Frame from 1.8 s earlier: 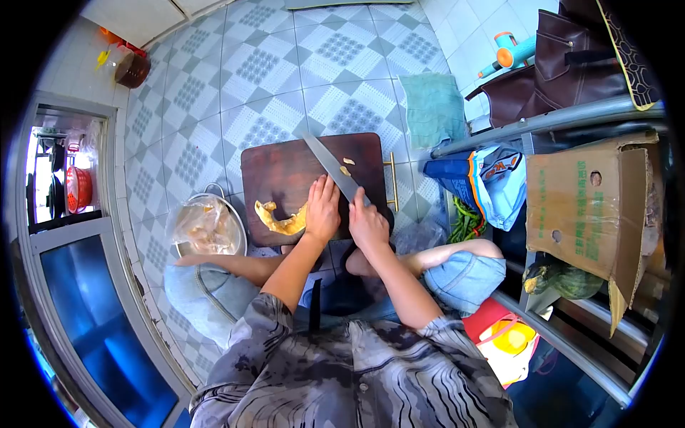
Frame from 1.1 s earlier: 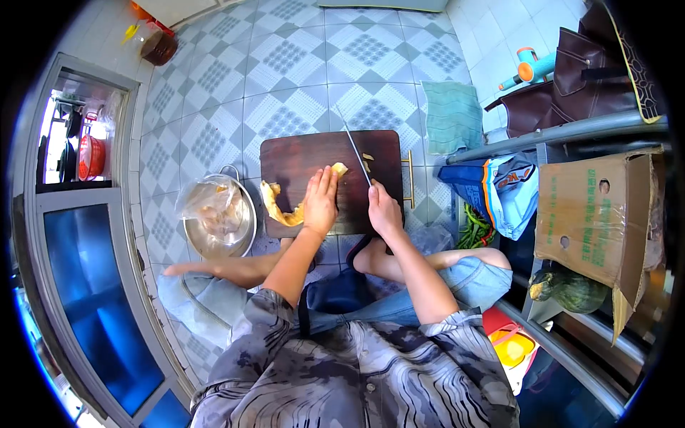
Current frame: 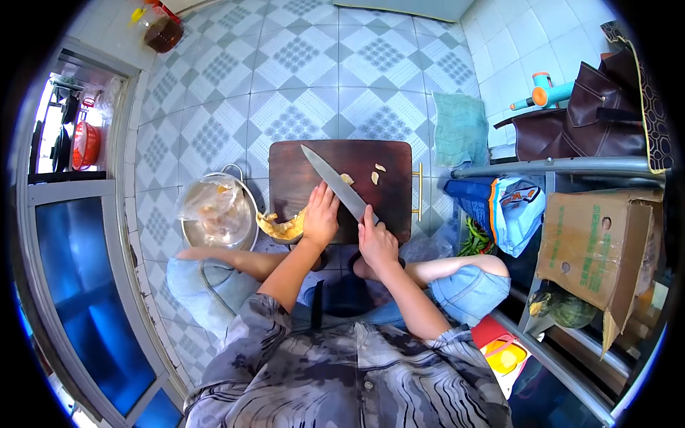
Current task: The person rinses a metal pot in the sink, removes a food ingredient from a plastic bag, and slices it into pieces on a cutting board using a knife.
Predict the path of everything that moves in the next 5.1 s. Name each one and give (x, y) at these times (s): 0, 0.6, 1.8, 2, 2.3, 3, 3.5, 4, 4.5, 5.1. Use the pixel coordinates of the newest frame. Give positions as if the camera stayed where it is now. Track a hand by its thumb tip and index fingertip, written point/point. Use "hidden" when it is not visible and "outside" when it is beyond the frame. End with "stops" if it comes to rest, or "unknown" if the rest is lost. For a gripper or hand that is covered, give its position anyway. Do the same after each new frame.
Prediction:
long kitchen knife: (342, 190) (332, 176) (339, 180) (346, 187) (341, 181) (352, 187) (342, 191) (335, 183) (336, 183) (346, 189)
right hand: (358, 225)/(369, 204) (346, 209)/(358, 191) (355, 216)/(365, 197) (359, 221)/(371, 202) (356, 215)/(367, 196) (369, 219)/(377, 203) (359, 228)/(370, 207) (351, 219)/(361, 198) (353, 219)/(364, 198) (358, 226)/(370, 206)

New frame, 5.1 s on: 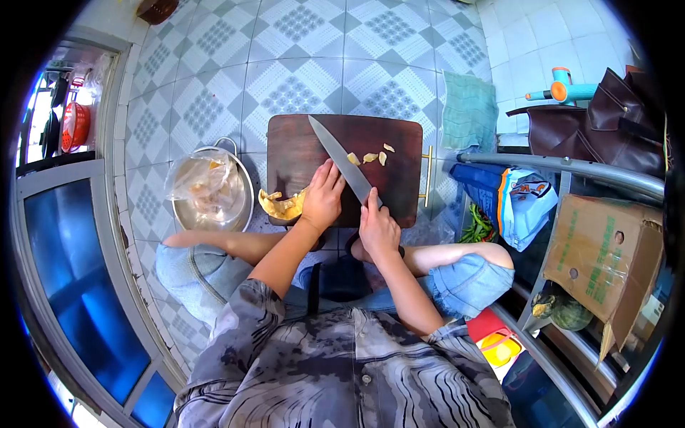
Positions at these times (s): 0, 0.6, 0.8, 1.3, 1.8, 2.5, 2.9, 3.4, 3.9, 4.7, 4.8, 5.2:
long kitchen knife: (349, 168) (340, 155) (342, 158) (345, 161) (347, 159) (348, 173) (330, 151) (330, 147) (332, 147) (353, 172) (346, 163) (355, 173)
right hand: (360, 208)/(374, 187) (356, 196)/(368, 177) (357, 199)/(371, 178) (360, 200)/(375, 180) (361, 198)/(374, 177) (365, 215)/(377, 193) (346, 190)/(359, 169) (347, 188)/(359, 169) (347, 188)/(362, 169) (365, 210)/(378, 191) (359, 200)/(372, 180) (365, 210)/(379, 191)

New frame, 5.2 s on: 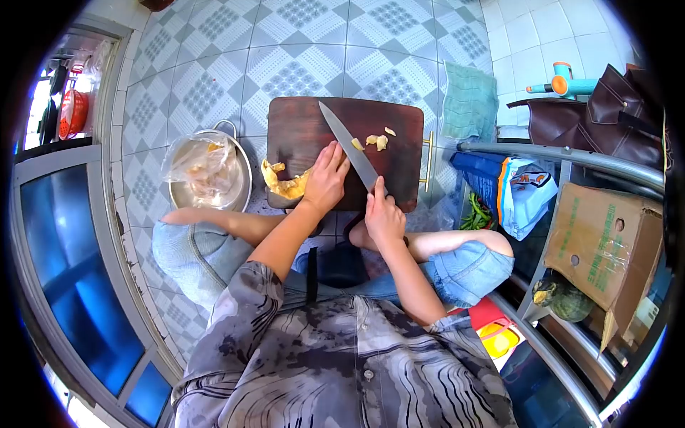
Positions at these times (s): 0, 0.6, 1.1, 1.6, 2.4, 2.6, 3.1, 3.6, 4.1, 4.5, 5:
long kitchen knife: (356, 156) (372, 149) (347, 155) (353, 160) (337, 131) (356, 158) (358, 158) (346, 137) (350, 156) (332, 132) (337, 135)
right hand: (365, 194)/(380, 174) (380, 188)/(385, 173) (362, 195)/(375, 175) (363, 200)/(377, 179) (349, 170)/(365, 152) (363, 195)/(379, 177) (366, 195)/(381, 177) (360, 176)/(373, 159) (366, 197)/(378, 177) (346, 172)/(361, 152) (353, 174)/(365, 155)

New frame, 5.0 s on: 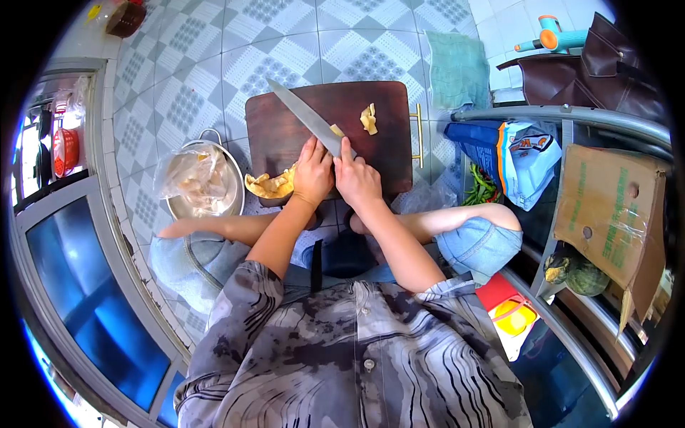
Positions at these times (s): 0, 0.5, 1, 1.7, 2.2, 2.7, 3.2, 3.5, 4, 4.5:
long kitchen knife: (317, 124) (317, 120) (318, 118) (331, 126) (393, 104) (441, 66) (428, 60) (445, 52) (441, 64) (430, 52)
curved strip of yellowish cured meat: (277, 187) (278, 186) (278, 186) (278, 186) (271, 161) (279, 167) stops
left hand: (330, 162)/(335, 143) (331, 162)/(336, 143) (333, 161)/(337, 145) (332, 164)/(341, 143) (341, 150)/(343, 143) (383, 120)/(380, 99) (372, 115)/(372, 108) (370, 115)/(362, 116) (352, 105)/(354, 118) (371, 132)/(359, 122)
right hand: (339, 162)/(349, 140) (337, 158)/(349, 136) (338, 157)/(351, 134) (352, 161)/(361, 141) (421, 142)/(415, 162) (460, 118)/(444, 136) (458, 120)/(436, 136) (468, 122)/(448, 108) (461, 121)/(445, 106) (457, 122)/(448, 104)

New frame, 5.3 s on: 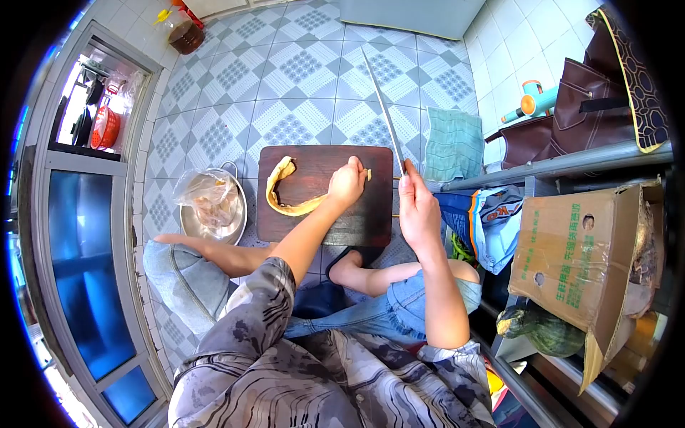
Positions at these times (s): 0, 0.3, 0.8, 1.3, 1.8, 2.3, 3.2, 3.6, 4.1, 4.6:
long kitchen knife: (389, 120) (385, 123) (379, 128) (359, 137) (343, 138) (342, 135) (351, 142) (343, 137) (341, 137) (338, 136)
handful of small meat slices: (364, 173) (316, 174) (250, 178) (205, 183) (212, 189) hidden hidden hidden hidden hidden
left hand: (365, 173)/(357, 170) (369, 171)/(363, 169) (312, 158)/(313, 160) (197, 181)/(201, 175) (204, 192)/(209, 186) (206, 190)/(213, 187) (218, 188)/(217, 188) (203, 191)/(206, 190) (196, 185)/(198, 180) (192, 181)/(192, 183)

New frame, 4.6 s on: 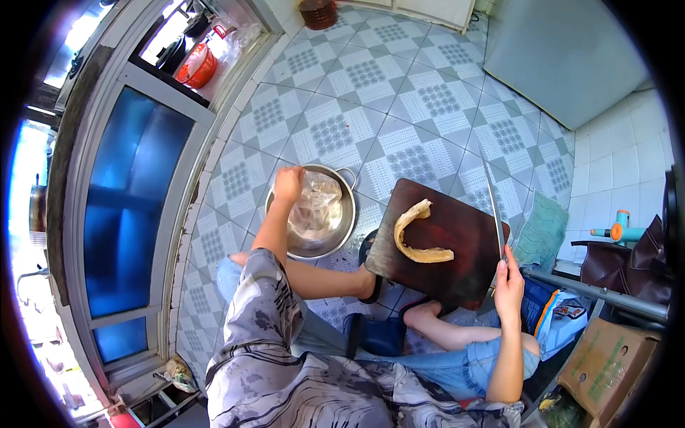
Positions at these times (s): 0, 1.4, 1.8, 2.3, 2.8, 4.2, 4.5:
long kitchen knife: (497, 214) (500, 226) (500, 250) (490, 254) (480, 251) (459, 260) (455, 257)
curved strip of yellowish cured meat: (401, 246) (401, 241) (427, 265) (449, 288) (427, 274) (415, 254) (414, 254)
left hand: (302, 173)/(300, 174) (420, 216)/(408, 209) (448, 229)/(446, 232) (466, 248)/(466, 245) (444, 228)/(440, 228) (447, 260)/(452, 250) (443, 265)/(451, 255)
right hand: (502, 262)/(508, 245) (505, 277)/(514, 259) (501, 306)/(506, 285) (500, 293)/(488, 303) (490, 283)/(478, 297) (471, 297)/(475, 287) (460, 297)/(471, 283)

